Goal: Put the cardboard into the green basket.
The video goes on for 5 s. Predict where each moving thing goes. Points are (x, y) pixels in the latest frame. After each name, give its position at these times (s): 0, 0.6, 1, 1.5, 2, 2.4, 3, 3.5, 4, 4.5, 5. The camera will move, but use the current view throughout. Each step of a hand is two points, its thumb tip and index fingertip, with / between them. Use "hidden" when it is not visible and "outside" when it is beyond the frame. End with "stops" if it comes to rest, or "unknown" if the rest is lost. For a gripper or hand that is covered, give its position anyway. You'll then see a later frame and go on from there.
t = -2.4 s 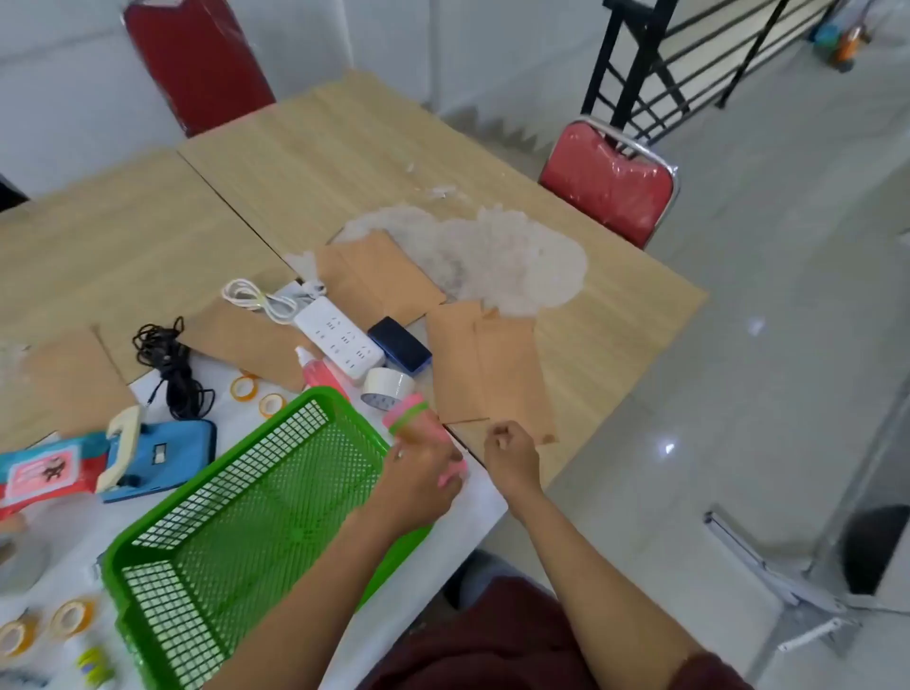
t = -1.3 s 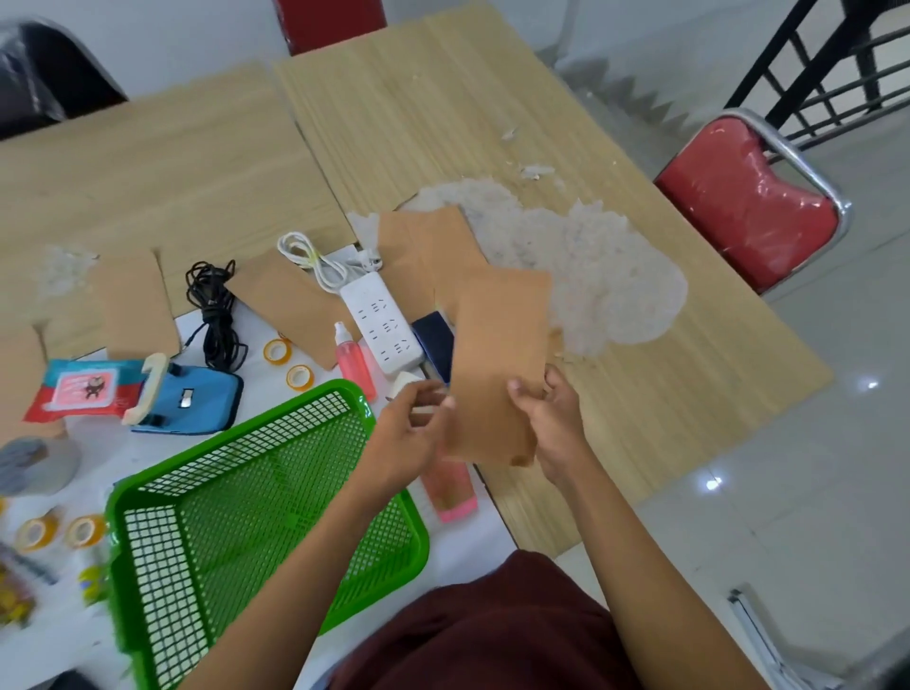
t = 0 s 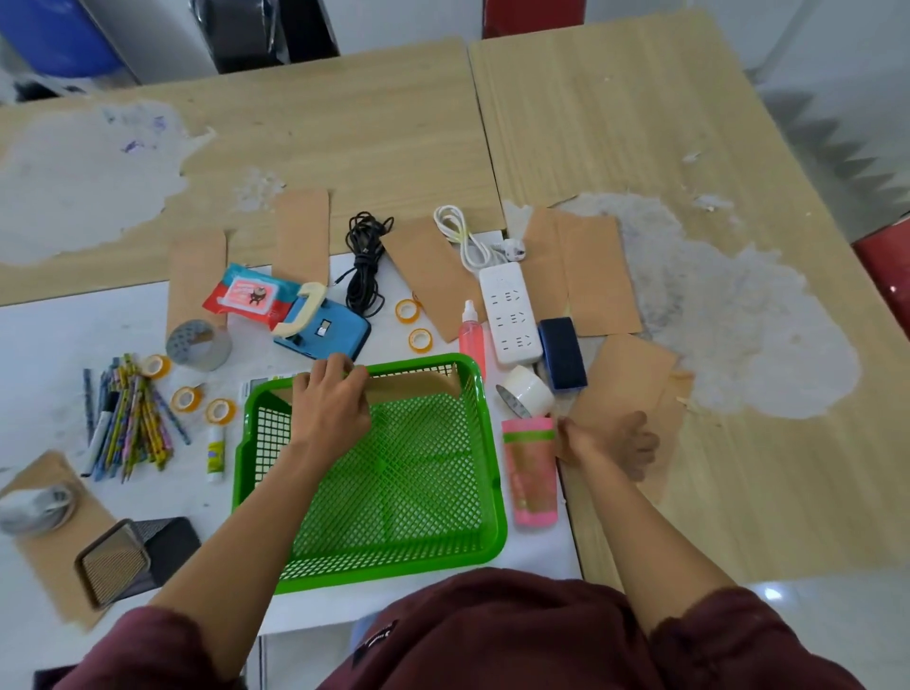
brown cardboard envelope: (620, 391) (632, 392) (588, 384) (443, 412) (399, 392) (413, 381) (342, 395) (354, 383) (345, 387) (390, 390) (405, 392)
brown cardboard envelope: (668, 427) (668, 427) (668, 427) (668, 427) (668, 427) (668, 427) (668, 427) (636, 411) (608, 409) (487, 369) (393, 455)
left hand: (358, 404)/(356, 391) (370, 396)/(389, 360) (363, 386)/(375, 360) (323, 381)/(348, 352) (346, 360)/(357, 361) (387, 389)/(406, 361) (440, 392)/(469, 352) (463, 371)/(464, 361) (439, 378)/(458, 345) (394, 371)/(390, 362) (374, 373)/(365, 376)
right hand: (560, 421)/(627, 426) (594, 428)/(606, 432) (593, 389)/(600, 381) (395, 427)/(401, 448) (334, 409)/(331, 419) (320, 408)/(328, 399) (554, 411)/(549, 401) (600, 447)/(666, 451) (614, 428)/(614, 428) (492, 382)/(490, 386) (365, 459)/(355, 480)

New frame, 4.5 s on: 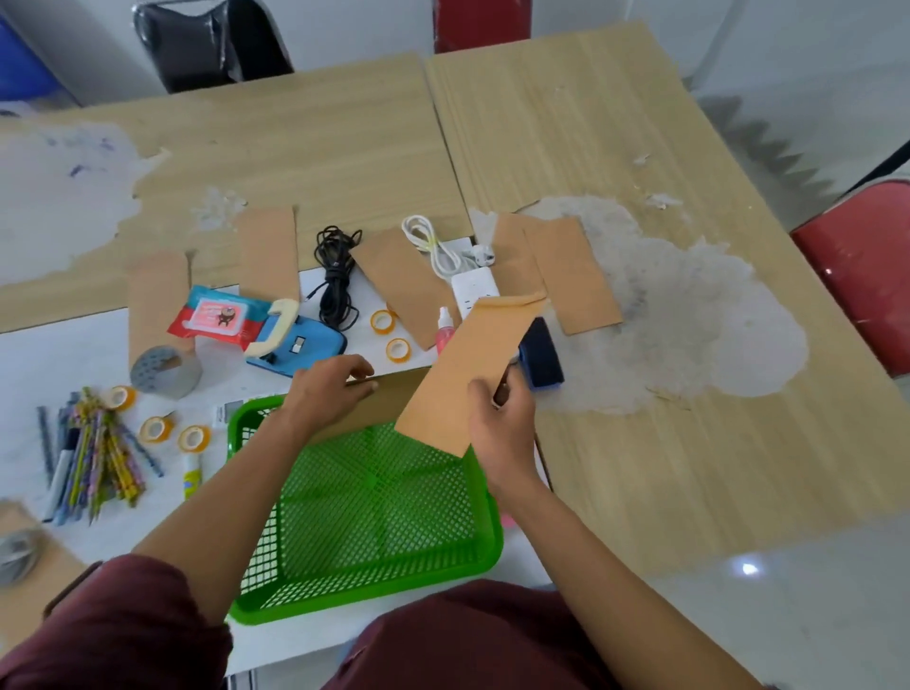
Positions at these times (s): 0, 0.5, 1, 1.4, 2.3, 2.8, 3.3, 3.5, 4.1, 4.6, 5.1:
brown cardboard envelope: (468, 373) (377, 467) (398, 423) (400, 393) (342, 412) (339, 414) (341, 412) (337, 410) (367, 397) (380, 393) hidden
brown cardboard envelope: (573, 275) (573, 275) (573, 275) (573, 275) (573, 275) (569, 263) (570, 261) (565, 234) (436, 355) (354, 480) (371, 417)
left hand: (376, 381)/(371, 373) (356, 386)/(347, 389) (359, 388)/(355, 391) (367, 416)/(377, 371) (424, 380)/(437, 368) (437, 381)/(439, 378) (438, 381)/(438, 378) (430, 380)/(437, 371) (339, 409)/(352, 375) (301, 411)/(331, 375) (315, 391)/(332, 373)
right hand: (476, 384)/(474, 387) (354, 471)/(345, 494) (378, 420)/(390, 411) (404, 389)/(402, 392) (467, 316)/(460, 315) (548, 299)/(578, 284) (570, 285)/(572, 291) (587, 271)/(582, 278) (463, 383)/(458, 375) (339, 514)/(336, 503) (352, 416)/(358, 423)

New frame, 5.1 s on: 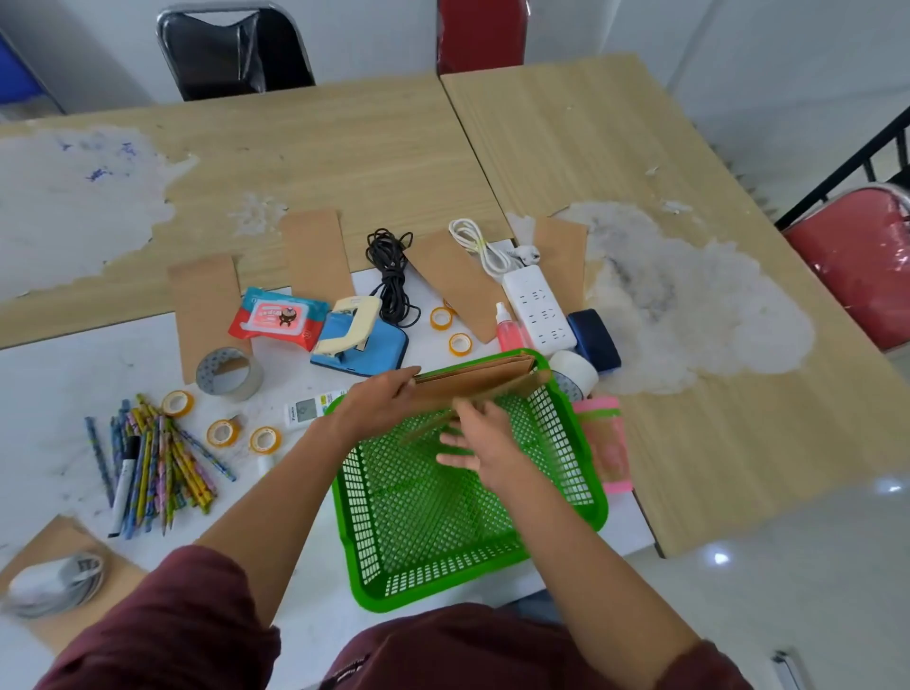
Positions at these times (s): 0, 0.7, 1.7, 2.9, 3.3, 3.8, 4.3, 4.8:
brown cardboard envelope: (469, 401) (480, 381) (454, 384) (503, 373) (457, 388) hidden hidden hidden
brown cardboard envelope: (560, 262) (560, 262) (567, 252) (593, 256) (534, 316) (479, 389) (473, 392) (467, 394)
left hand: (411, 380)/(417, 364) (455, 398)/(451, 357) (523, 364)/(511, 368) (492, 372)/(481, 354) (442, 382)/(441, 361) (463, 383)/(455, 381) (441, 395)/(437, 381) (440, 386)/(426, 376)
right hand: (453, 401)/(453, 409) (520, 388)/(520, 379) (554, 288)/(581, 289) (588, 276)/(586, 266) (537, 351)/(536, 338) (485, 429)/(498, 418) (552, 414)/(550, 391) (508, 323)/(502, 314)

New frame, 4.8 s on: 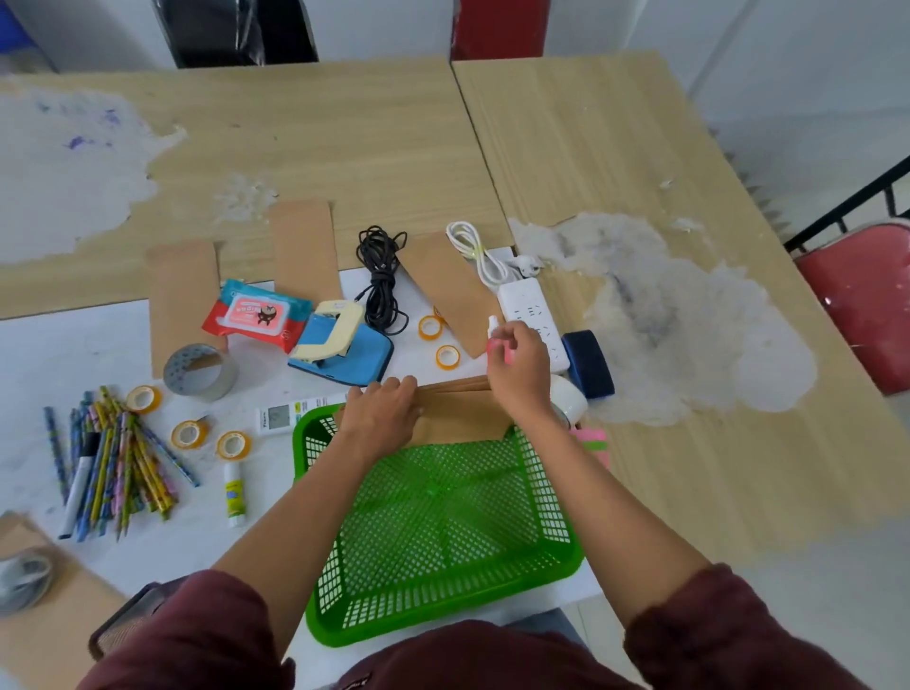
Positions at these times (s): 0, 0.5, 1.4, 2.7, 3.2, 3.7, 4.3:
brown cardboard envelope: (449, 289) (448, 277) (456, 324) (390, 426) (437, 414) (417, 420) (414, 411)
left hand: (420, 405)/(407, 392) (416, 406)/(405, 404) (406, 412)/(408, 398) (345, 427)/(357, 402) (331, 373)/(332, 375) (302, 300)/(298, 299) (326, 294)/(267, 266)
right hand: (497, 346)/(492, 336) (447, 338)/(457, 313) (490, 329)/(495, 303) (409, 431)/(403, 392) (357, 411)/(359, 396) (348, 415)/(347, 412) (346, 414)/(344, 406)

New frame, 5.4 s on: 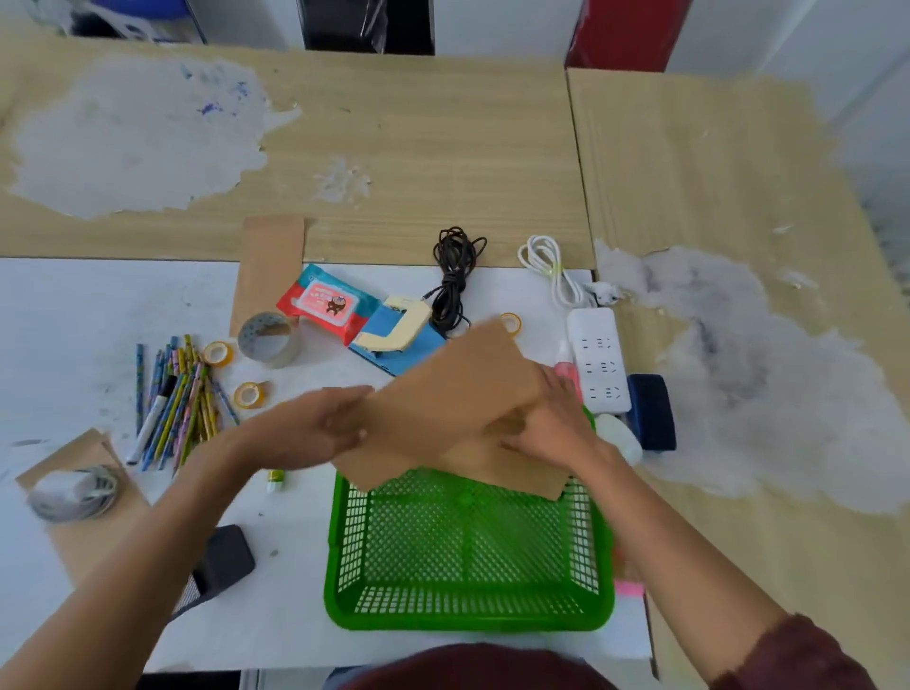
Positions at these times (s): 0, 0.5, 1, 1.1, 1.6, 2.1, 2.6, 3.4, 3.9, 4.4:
brown cardboard envelope: (438, 403) (482, 443) (499, 450) (497, 451) (496, 450) (495, 451) (502, 428) (422, 421) (477, 420) (477, 420)
brown cardboard envelope: (88, 512) (88, 512) (88, 512) (88, 512) (88, 512) (88, 512) (88, 512) (88, 512) (88, 512) (155, 510)
left hand: (366, 433)/(382, 398) (420, 450)/(412, 435) (432, 467)/(434, 428) (451, 479)/(448, 421) (443, 479)/(455, 421) (462, 483)/(456, 425) (455, 431)/(460, 402) (399, 453)/(383, 393) (162, 474)/(146, 461) (158, 539)/(67, 581)
right hand: (500, 436)/(501, 380) (578, 435)/(560, 403) (580, 421)/(568, 422) (573, 423)/(564, 422) (550, 459)/(561, 428) (563, 447)/(561, 445) (564, 416)/(570, 419) (444, 427)/(434, 385) (269, 454)/(261, 420) (280, 467)/(281, 446)

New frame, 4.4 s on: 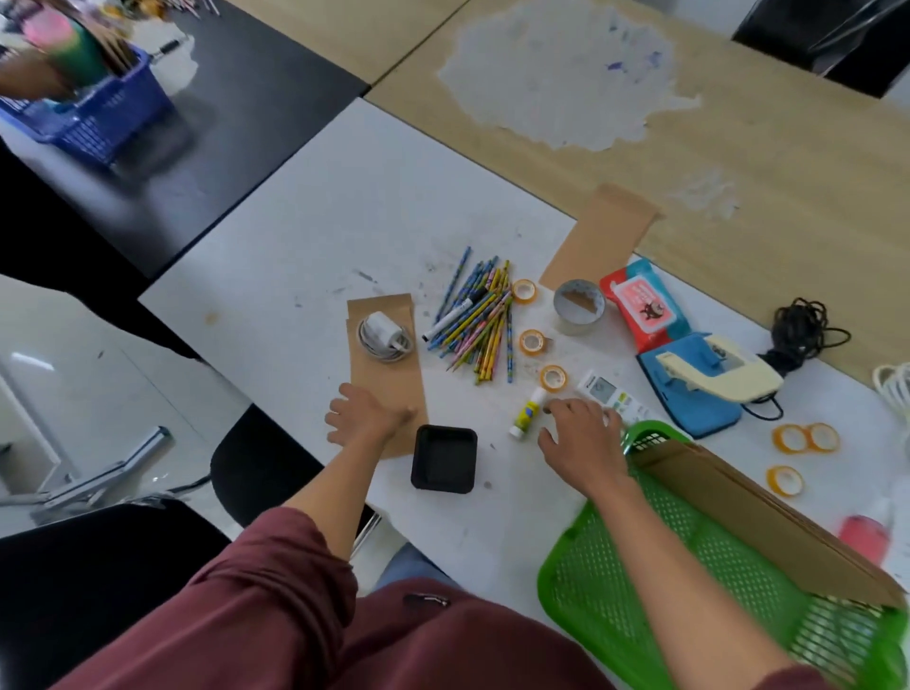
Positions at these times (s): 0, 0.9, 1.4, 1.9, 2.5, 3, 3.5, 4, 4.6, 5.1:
brown cardboard envelope: (385, 373) (393, 353) (407, 359) (666, 389) (762, 526) (726, 507) (708, 490) (771, 538) stops
white charger with coiled cable: (384, 334) (386, 323) (418, 287) stops
left hand: (417, 410)/(347, 395) (381, 360)/(377, 365) (400, 360)/(396, 361) (606, 406)/(615, 407) (706, 493)/(722, 474) (694, 479)/(708, 423) (707, 461)/(718, 406) (588, 309)/(575, 292) (594, 282)/(549, 265) (564, 282)/(547, 276)
right hand: (544, 426)/(546, 407) (540, 436)/(544, 411) (543, 437)/(543, 413) (684, 469)/(694, 443) (867, 599)/(890, 576) (808, 552)/(829, 519) (747, 504)/(769, 476) (662, 436)/(635, 412) (649, 437)/(626, 414) (652, 436)/(628, 417)

